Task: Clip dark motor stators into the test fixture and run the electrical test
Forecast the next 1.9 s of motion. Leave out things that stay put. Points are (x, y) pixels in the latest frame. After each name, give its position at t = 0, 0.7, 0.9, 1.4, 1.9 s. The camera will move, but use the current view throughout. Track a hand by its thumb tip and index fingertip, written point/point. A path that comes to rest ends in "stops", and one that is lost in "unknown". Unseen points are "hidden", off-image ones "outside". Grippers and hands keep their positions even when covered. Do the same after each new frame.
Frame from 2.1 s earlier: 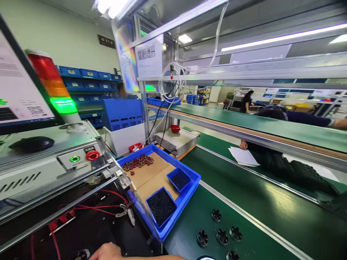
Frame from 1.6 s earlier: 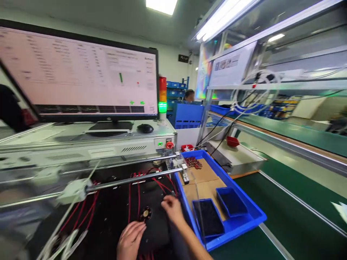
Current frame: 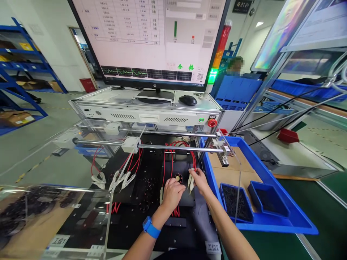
white test clip with red leads: (162, 195) (162, 195) (162, 195) (168, 192) (162, 186)
left hand: (185, 188)/(186, 190) (183, 187)/(186, 188) (183, 187)/(186, 188) (167, 193)/(164, 178) (159, 177)/(155, 173)
right hand: (190, 168)/(192, 172) (195, 172)/(198, 176) (194, 172)/(197, 177) (197, 173)/(201, 171) (169, 189)/(167, 189)

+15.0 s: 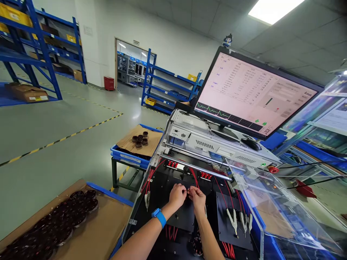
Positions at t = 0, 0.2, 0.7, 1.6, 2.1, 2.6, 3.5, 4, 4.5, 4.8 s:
dark round motor stator: (187, 194) (188, 193) (187, 194) (184, 195) (183, 196) (182, 197) (183, 200) (181, 198) (181, 196) (183, 196)
white test clip with red leads: (204, 210) (204, 210) (204, 210) (204, 210) (204, 210) (204, 210) (204, 210) (204, 210) (203, 199) (203, 198)
left hand: (184, 191)/(187, 193) (184, 191)/(187, 193) (185, 190)/(187, 193) (184, 192)/(187, 194) (181, 206)/(181, 183) (180, 208)/(180, 182) (182, 204)/(182, 185) (180, 193)/(182, 192) (180, 193)/(180, 192) (181, 206)/(187, 206)
right hand: (191, 188)/(191, 188) (190, 187)/(189, 187) (187, 187)/(188, 192) (191, 192)/(187, 193) (185, 188)/(182, 194) unknown

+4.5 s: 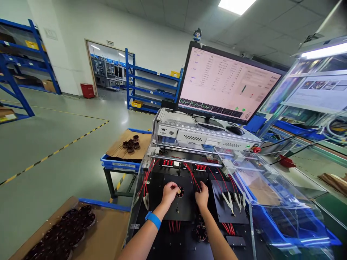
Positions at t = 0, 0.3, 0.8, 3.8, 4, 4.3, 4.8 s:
white test clip with red leads: (146, 201) (146, 201) (146, 201) (146, 201) (149, 201) (157, 201) (166, 198)
white test clip with red leads: (198, 189) (198, 188) (191, 199) (186, 197) stops
white test clip with red leads: (201, 190) (201, 189) (194, 198) hidden (192, 197) stops
left hand: (177, 190)/(177, 189) (179, 202)/(184, 201) (184, 194)/(186, 196) (157, 204)/(147, 194) (155, 200)/(149, 196) (162, 201)/(159, 198) (168, 191)/(160, 191)
right hand: (197, 193)/(199, 184) (196, 190)/(198, 184) (189, 199)/(193, 193) unknown

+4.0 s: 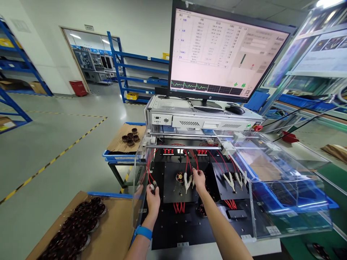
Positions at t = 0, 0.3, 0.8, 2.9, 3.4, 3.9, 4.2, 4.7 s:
clear sliding safety cover: (268, 181) (268, 181) (268, 181) (245, 183) (196, 168) (160, 156) stops
white test clip with red leads: (230, 181) (230, 181) (230, 181) (230, 181) (230, 181) (230, 181) (226, 179) (215, 173)
white test clip with red leads: (239, 180) (239, 180) (239, 180) (239, 180) (239, 180) (239, 180) (234, 173) (238, 169)
white test clip with red leads: (245, 178) (245, 178) (245, 178) hidden (242, 175) (240, 172) (231, 173) (237, 171)
white test clip with red leads: (153, 188) (160, 187) (168, 184) hidden (164, 181) stops
left hand: (158, 187)/(152, 184) (164, 187)/(161, 184) (168, 178)/(161, 179) (176, 169)/(170, 160) unknown
right hand: (193, 169)/(195, 172) (194, 169)/(195, 172) (193, 169)/(194, 173) (305, 197)/(295, 201) (248, 172)/(250, 174) (242, 167)/(244, 169) (238, 171)/(240, 168) (247, 169)/(246, 162)

